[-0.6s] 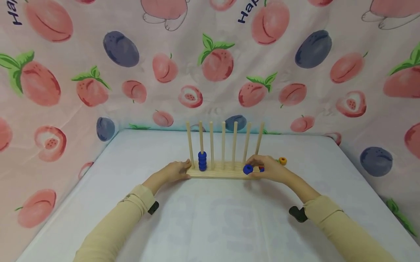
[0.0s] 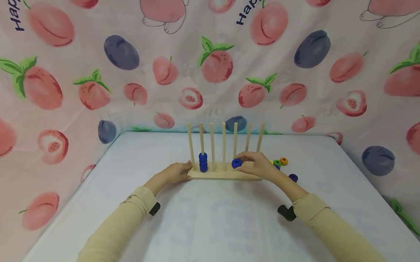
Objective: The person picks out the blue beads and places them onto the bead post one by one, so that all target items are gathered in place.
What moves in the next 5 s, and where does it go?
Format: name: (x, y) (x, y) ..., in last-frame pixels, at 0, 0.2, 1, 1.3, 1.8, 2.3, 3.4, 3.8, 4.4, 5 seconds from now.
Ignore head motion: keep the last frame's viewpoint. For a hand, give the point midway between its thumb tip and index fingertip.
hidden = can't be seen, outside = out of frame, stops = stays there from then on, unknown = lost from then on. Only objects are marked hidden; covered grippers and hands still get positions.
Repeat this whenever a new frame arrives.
blue ring bead: (236, 164) (233, 161) (215, 150) (210, 143) (204, 134) (201, 128) (201, 119) (201, 124) (202, 152) (202, 152)
right hand: (237, 165) (233, 162) (215, 152) (211, 144) (204, 135) (202, 128) (201, 120) (201, 124) (210, 123) (226, 132)

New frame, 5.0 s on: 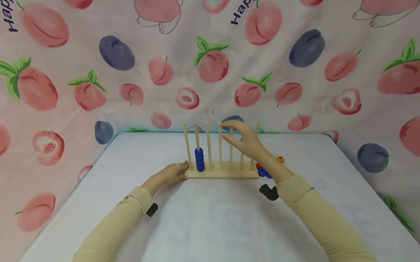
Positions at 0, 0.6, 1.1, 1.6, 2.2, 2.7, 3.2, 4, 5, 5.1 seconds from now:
right hand: (222, 131) (241, 149) (259, 162) (262, 166) (269, 171) (271, 171) (272, 174) (270, 175) (268, 177) (267, 178)

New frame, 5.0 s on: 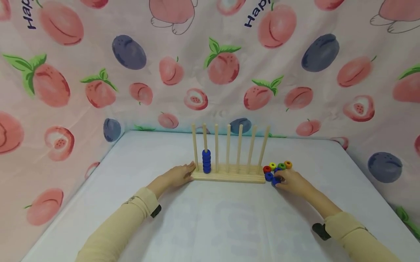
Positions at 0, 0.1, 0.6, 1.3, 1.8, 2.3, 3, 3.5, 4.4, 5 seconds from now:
blue ring bead: (276, 181) (275, 181) (271, 181) (258, 178) (247, 173) (242, 170) (231, 166) (223, 159) (209, 132) (205, 121)
right hand: (275, 182) (275, 182) (270, 182) (258, 177) (247, 173) (242, 170) (231, 168) (222, 160) (208, 133) (205, 122)

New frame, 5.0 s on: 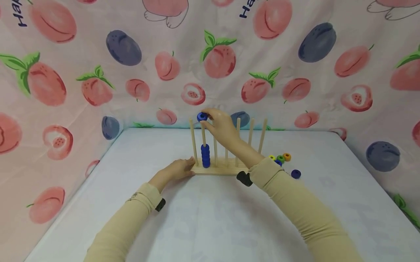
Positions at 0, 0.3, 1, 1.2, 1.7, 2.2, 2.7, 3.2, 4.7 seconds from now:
blue ring bead: (202, 116) (201, 115) (202, 116) (202, 116) (204, 143) stops
right hand: (202, 117) (200, 115) (202, 116) (201, 115) (201, 118) (201, 118) (206, 124) (217, 131) (263, 152)

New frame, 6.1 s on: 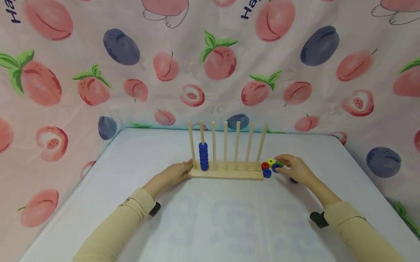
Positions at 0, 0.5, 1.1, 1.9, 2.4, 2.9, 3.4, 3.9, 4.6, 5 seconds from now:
blue ring bead: (276, 167) (277, 167) (277, 172) (276, 171) (277, 172) (278, 172) (271, 172) (262, 174) (249, 173) (243, 173)
right hand: (276, 164) (277, 167) (277, 172) (276, 172) (279, 171) (278, 171) (272, 172) (262, 173) (247, 172) (241, 171)

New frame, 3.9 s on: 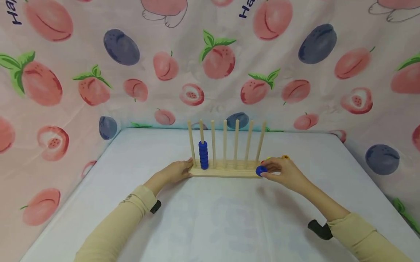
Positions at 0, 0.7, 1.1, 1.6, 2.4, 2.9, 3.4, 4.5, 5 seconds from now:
blue ring bead: (261, 171) (247, 170) (241, 169) (230, 167) (217, 159) (208, 147) (204, 132) (200, 119) (200, 117)
right hand: (261, 171) (247, 170) (241, 169) (229, 166) (217, 160) (208, 147) (205, 132) (200, 120) (200, 117)

